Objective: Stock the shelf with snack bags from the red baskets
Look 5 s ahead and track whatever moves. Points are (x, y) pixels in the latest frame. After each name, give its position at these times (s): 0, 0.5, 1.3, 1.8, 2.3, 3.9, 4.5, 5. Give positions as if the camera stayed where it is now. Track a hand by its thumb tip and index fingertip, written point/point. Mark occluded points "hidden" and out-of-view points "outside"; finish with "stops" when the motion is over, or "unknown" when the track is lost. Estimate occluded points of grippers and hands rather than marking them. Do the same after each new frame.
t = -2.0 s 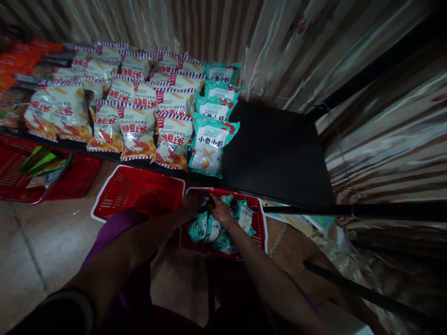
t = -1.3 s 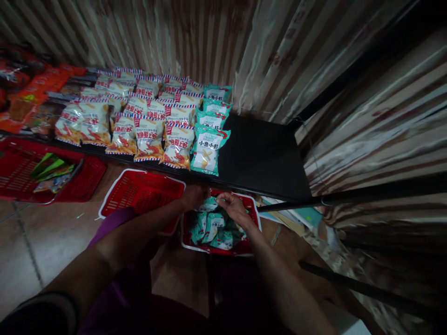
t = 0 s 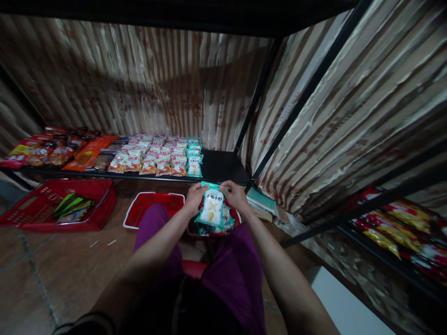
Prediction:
teal and white snack bag: (212, 206) (209, 200) (212, 192) (213, 192) (204, 188) (209, 200) (208, 198) (208, 194)
left hand: (211, 186)/(208, 189) (207, 181)/(205, 183) (205, 175)/(204, 180) (212, 191)/(210, 187) (203, 187)/(200, 185) (209, 184)/(208, 181) (207, 182)/(201, 180) (202, 180)/(198, 179)
right hand: (221, 188)/(221, 189) (220, 185)/(216, 186) (213, 197)/(216, 186) (215, 195)/(219, 185) (212, 202)/(214, 197) (219, 214)/(218, 204) (221, 207)/(221, 202) (224, 203)/(223, 204)

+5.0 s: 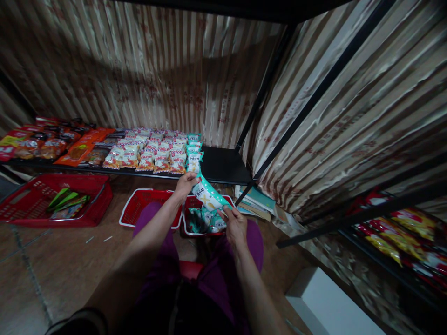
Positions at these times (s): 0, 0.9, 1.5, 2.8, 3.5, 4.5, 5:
left hand: (202, 180)/(198, 179) (199, 176)/(198, 179) (197, 177)/(196, 180) (209, 191)/(208, 193) (200, 181)/(199, 184) (206, 184)/(206, 186) (212, 195)/(209, 190)
right hand: (224, 206)/(223, 206) (216, 217)/(211, 207) (221, 213)/(219, 206) (219, 189)/(218, 190) (214, 205)/(215, 201) (213, 198)/(212, 197) (217, 198)/(219, 193)

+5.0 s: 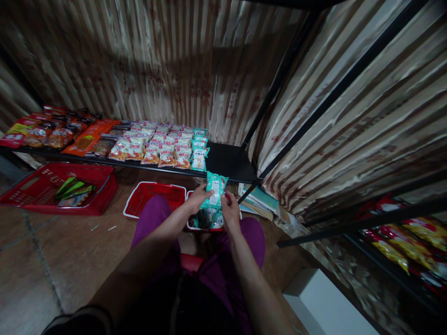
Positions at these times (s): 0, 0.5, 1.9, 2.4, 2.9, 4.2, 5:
teal and white snack bag: (215, 191) (213, 189) (218, 189) (218, 183) (222, 175) (219, 137) (217, 138)
right hand: (222, 195)/(224, 190) (218, 198)/(216, 189) (220, 195)/(220, 190) (221, 189)/(221, 186) (227, 180)/(228, 178) (220, 143)/(221, 142) (219, 144)/(220, 143)

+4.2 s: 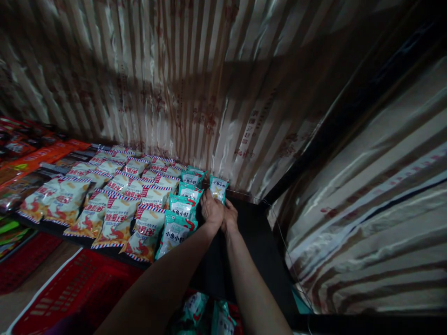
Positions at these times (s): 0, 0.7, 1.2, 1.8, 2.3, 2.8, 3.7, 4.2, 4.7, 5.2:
teal and white snack bag: hidden hidden hidden hidden hidden hidden (182, 334) outside outside outside
left hand: (215, 200)/(211, 190) (215, 197)/(213, 193) (216, 198)/(212, 192) (216, 217)/(219, 210) unknown
right hand: (217, 199)/(221, 195) (218, 198)/(220, 194) (218, 200)/(222, 194) (230, 214)/(229, 207) unknown

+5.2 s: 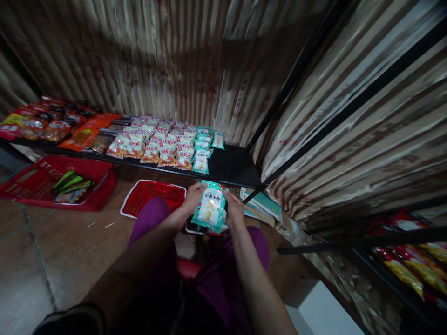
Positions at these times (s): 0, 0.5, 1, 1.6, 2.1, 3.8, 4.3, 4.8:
teal and white snack bag: (211, 207) (215, 205) (212, 194) (211, 193) (216, 193) (209, 189) (209, 192) (209, 194)
left hand: (209, 184)/(207, 190) (211, 199)/(211, 201) (206, 188)/(206, 193) (206, 187)/(205, 191) (210, 196)/(209, 196) unknown

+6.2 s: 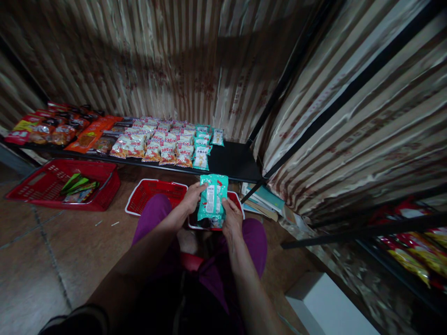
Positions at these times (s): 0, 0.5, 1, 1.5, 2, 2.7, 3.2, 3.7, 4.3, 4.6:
teal and white snack bag: (213, 198) (213, 199) (210, 194) (211, 195) (212, 196) (226, 192) (226, 184) (229, 166) (225, 142) (223, 140)
left hand: (210, 184)/(210, 186) (212, 186)/(210, 188) (207, 182)/(207, 186) (210, 183)/(210, 189) (209, 182)/(212, 190) (214, 196)/(213, 191) (217, 191)/(215, 184) (219, 173)/(219, 166) (224, 152)/(220, 147) (224, 150)/(220, 145)
right hand: (223, 199)/(223, 198) (224, 199)/(224, 196) (215, 203)/(217, 194) (215, 205)/(214, 193) (204, 207)/(217, 192) (229, 200)/(229, 194) (231, 192)/(232, 190) (233, 175)/(234, 172) (228, 148)/(229, 147) (226, 146)/(226, 146)

